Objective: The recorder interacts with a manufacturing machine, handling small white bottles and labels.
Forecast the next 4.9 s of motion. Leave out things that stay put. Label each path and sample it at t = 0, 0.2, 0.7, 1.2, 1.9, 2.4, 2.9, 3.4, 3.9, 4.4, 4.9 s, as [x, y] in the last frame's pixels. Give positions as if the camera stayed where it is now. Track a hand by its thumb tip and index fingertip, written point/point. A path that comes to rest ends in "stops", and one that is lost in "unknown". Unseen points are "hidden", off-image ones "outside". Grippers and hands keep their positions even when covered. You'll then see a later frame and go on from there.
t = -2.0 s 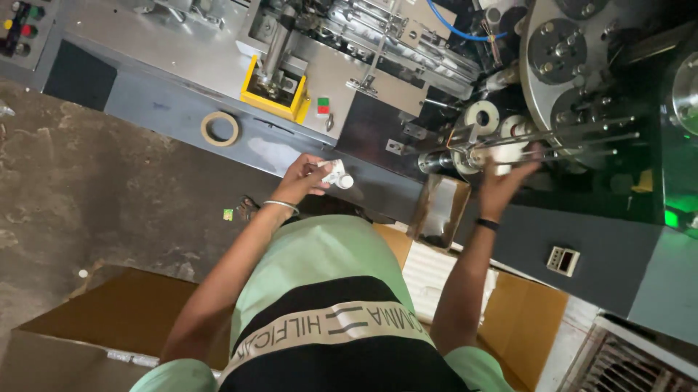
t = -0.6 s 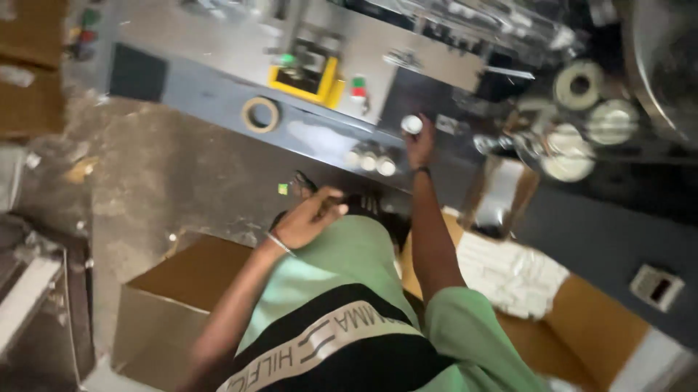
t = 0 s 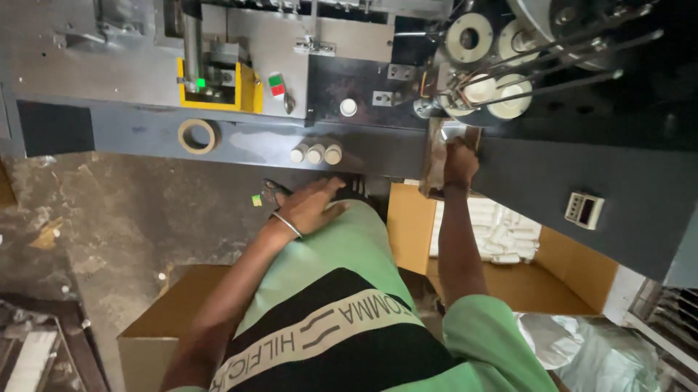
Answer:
white paper cup stack: [333, 155] [333, 155] [333, 155] [333, 155] [333, 155] [333, 155] [345, 168] [339, 177] [328, 192] hidden hidden
clear plastic sleeve: [452, 132] [453, 133] [357, 139] [257, 178] [223, 175] [311, 185] [341, 164] [311, 152] [329, 193] hidden hidden
clear plastic sleeve: hidden hidden hidden hidden hidden hidden hidden hidden hidden [457, 162] [452, 144]
left hand: [345, 204]/[339, 184] [354, 204]/[350, 182] [357, 188]/[348, 160] [248, 182]/[251, 179] [223, 175]/[215, 176] [322, 206]/[322, 201] [339, 194]/[342, 182] [319, 183]/[322, 170] [311, 170]/[317, 168] [357, 210]/[356, 203] [365, 198]/[362, 189]
right hand: [446, 140]/[453, 137] [450, 138]/[456, 142] [372, 148]/[375, 149] [262, 162]/[270, 161] [236, 192]/[245, 193] [316, 212]/[307, 212] [356, 166]/[351, 163] [284, 198]/[291, 193] [314, 186]/[339, 155] [453, 173]/[454, 173] [439, 156]/[446, 154]

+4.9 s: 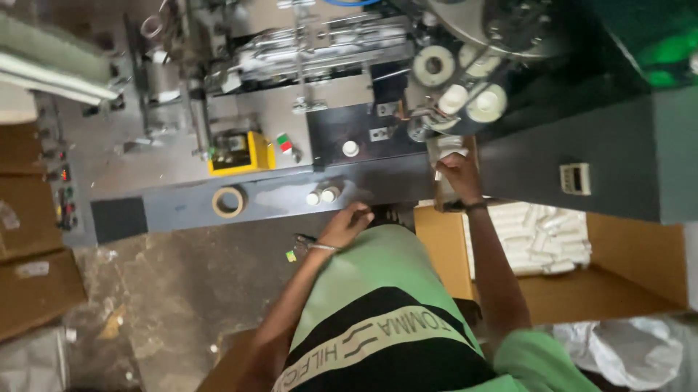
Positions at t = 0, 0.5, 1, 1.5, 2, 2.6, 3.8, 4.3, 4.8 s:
white paper cup stack: [328, 194] [328, 194] [328, 194] [328, 194] [327, 196] hidden [360, 217] hidden hidden
white paper cup stack: hidden hidden hidden hidden hidden hidden [437, 112] [442, 105] [476, 54]
clear plastic sleeve: [447, 155] [336, 208] [254, 242] [280, 241] [317, 190] hidden [349, 221] hidden hidden
left hand: [374, 217]/[370, 211] [324, 206]/[329, 208] [256, 247]/[255, 251] [278, 245]/[285, 250] [330, 223]/[329, 207] [337, 237]/[335, 226] [336, 212]/[338, 207] [349, 223]/[346, 213] [325, 212]/[325, 202]
right hand: [438, 168]/[445, 166] [315, 188]/[316, 172] [254, 236]/[264, 223] [286, 234]/[284, 241] [328, 196]/[319, 192] [305, 255]/[313, 249] [348, 238]/[348, 200] [440, 120]/[481, 84] [478, 74]/[475, 15]

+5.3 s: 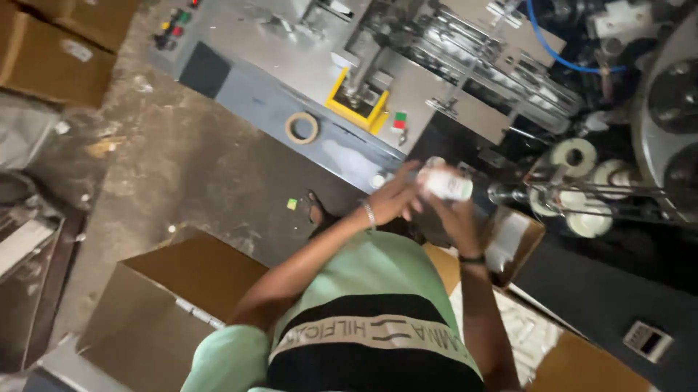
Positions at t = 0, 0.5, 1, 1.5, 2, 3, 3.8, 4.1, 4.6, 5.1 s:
white paper cup stack: [435, 169] [429, 172] [421, 176] [412, 192] [395, 190] stops
white paper cup stack: [447, 183] [447, 156] [451, 162] [430, 195] hidden hidden hidden hidden hidden hidden
clear plastic sleeve: hidden hidden hidden hidden hidden [513, 232] [459, 211] [407, 188] [355, 172] [368, 182]
left hand: [418, 183]/[418, 169] [373, 194]/[370, 186] [385, 188]/[383, 178] [369, 184]/[375, 179] [343, 179]/[347, 182] [387, 203]/[385, 204] [449, 231]/[460, 207] [393, 196]/[402, 194] [331, 165]/[323, 183] [355, 169]/[352, 168]
right hand: [419, 198]/[425, 178] [425, 159]/[442, 152] [426, 170]/[430, 160] [390, 199]/[406, 179] [382, 194]/[393, 180] [497, 234]/[510, 239] [459, 206]/[460, 213] [402, 203]/[419, 194] [379, 181]/[381, 176] [382, 202]/[381, 203]

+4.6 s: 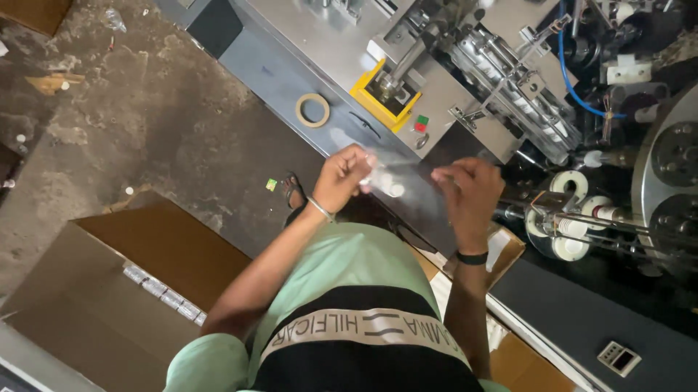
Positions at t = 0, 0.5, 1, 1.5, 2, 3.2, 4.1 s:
white paper cup stack: [393, 188] [393, 188] [393, 188] [391, 208] [416, 225] hidden hidden
white paper cup stack: [571, 225] [571, 225] [571, 225] [571, 225] [571, 225] [590, 231] [439, 197]
clear plastic sleeve: [398, 171] [404, 183] [401, 197] [395, 205] [423, 218] hidden hidden
left hand: [372, 160]/[360, 176] [398, 168]/[395, 167] [392, 224]/[387, 218] [369, 224]/[379, 213] [417, 209]/[429, 198] [444, 219]/[440, 208] [408, 193]/[407, 184]
right hand: [422, 185]/[425, 181] [412, 204]/[410, 205] [405, 223]/[405, 218] [381, 225]/[387, 225] [435, 195]/[436, 190] [578, 228]/[608, 223] [428, 200]/[441, 189]

